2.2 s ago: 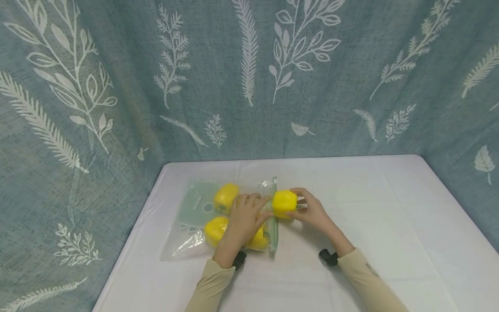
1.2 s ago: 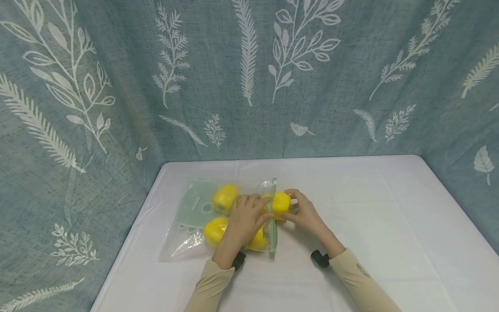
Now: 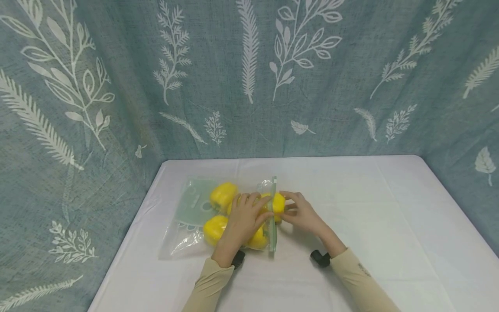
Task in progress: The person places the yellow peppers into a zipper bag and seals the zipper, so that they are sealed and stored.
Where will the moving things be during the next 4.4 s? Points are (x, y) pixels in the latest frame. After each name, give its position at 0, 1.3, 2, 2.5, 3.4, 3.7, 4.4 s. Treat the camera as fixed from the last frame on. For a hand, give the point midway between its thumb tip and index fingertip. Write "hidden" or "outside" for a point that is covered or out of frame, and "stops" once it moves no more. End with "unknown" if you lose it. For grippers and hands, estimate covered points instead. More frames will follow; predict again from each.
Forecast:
yellow bell pepper: (273, 206) (268, 209) (263, 207) (262, 206) (258, 206) stops

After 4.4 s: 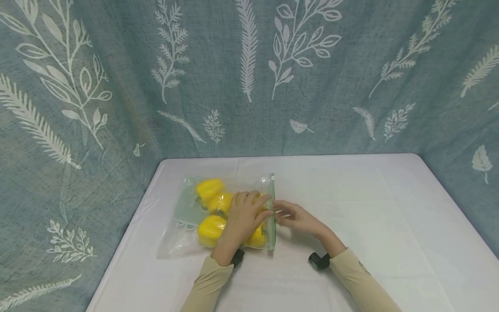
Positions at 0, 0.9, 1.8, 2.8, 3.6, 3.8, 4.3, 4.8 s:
left hand: (261, 203) (261, 204) (261, 203) (256, 197) (253, 186) (254, 183) (259, 179) (261, 176)
right hand: (263, 209) (261, 213) (268, 205) (264, 197) (263, 192) stops

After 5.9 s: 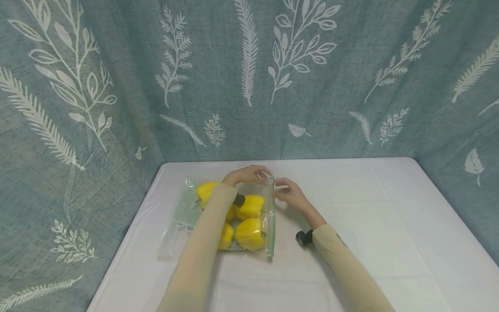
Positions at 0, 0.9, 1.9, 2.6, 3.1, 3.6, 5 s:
right hand: (263, 186) (260, 180) (260, 181) (259, 185) (259, 187) (259, 190) (258, 197)

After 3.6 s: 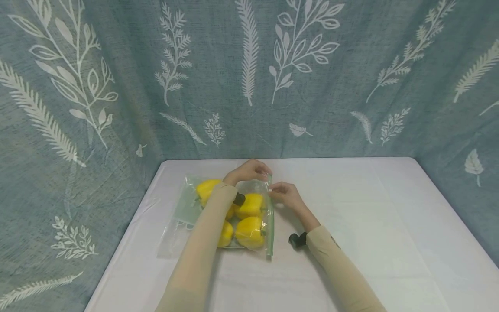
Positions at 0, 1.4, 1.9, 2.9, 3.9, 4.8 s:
right hand: (260, 190) (258, 196) stops

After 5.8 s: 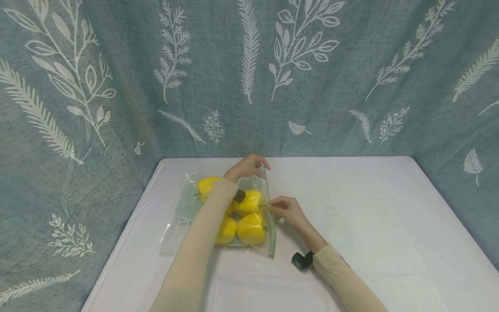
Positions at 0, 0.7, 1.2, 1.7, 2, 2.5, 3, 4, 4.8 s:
right hand: (258, 204) (258, 208) (259, 212) (259, 214) (259, 216) (260, 220) (261, 225) (262, 233) (265, 243)

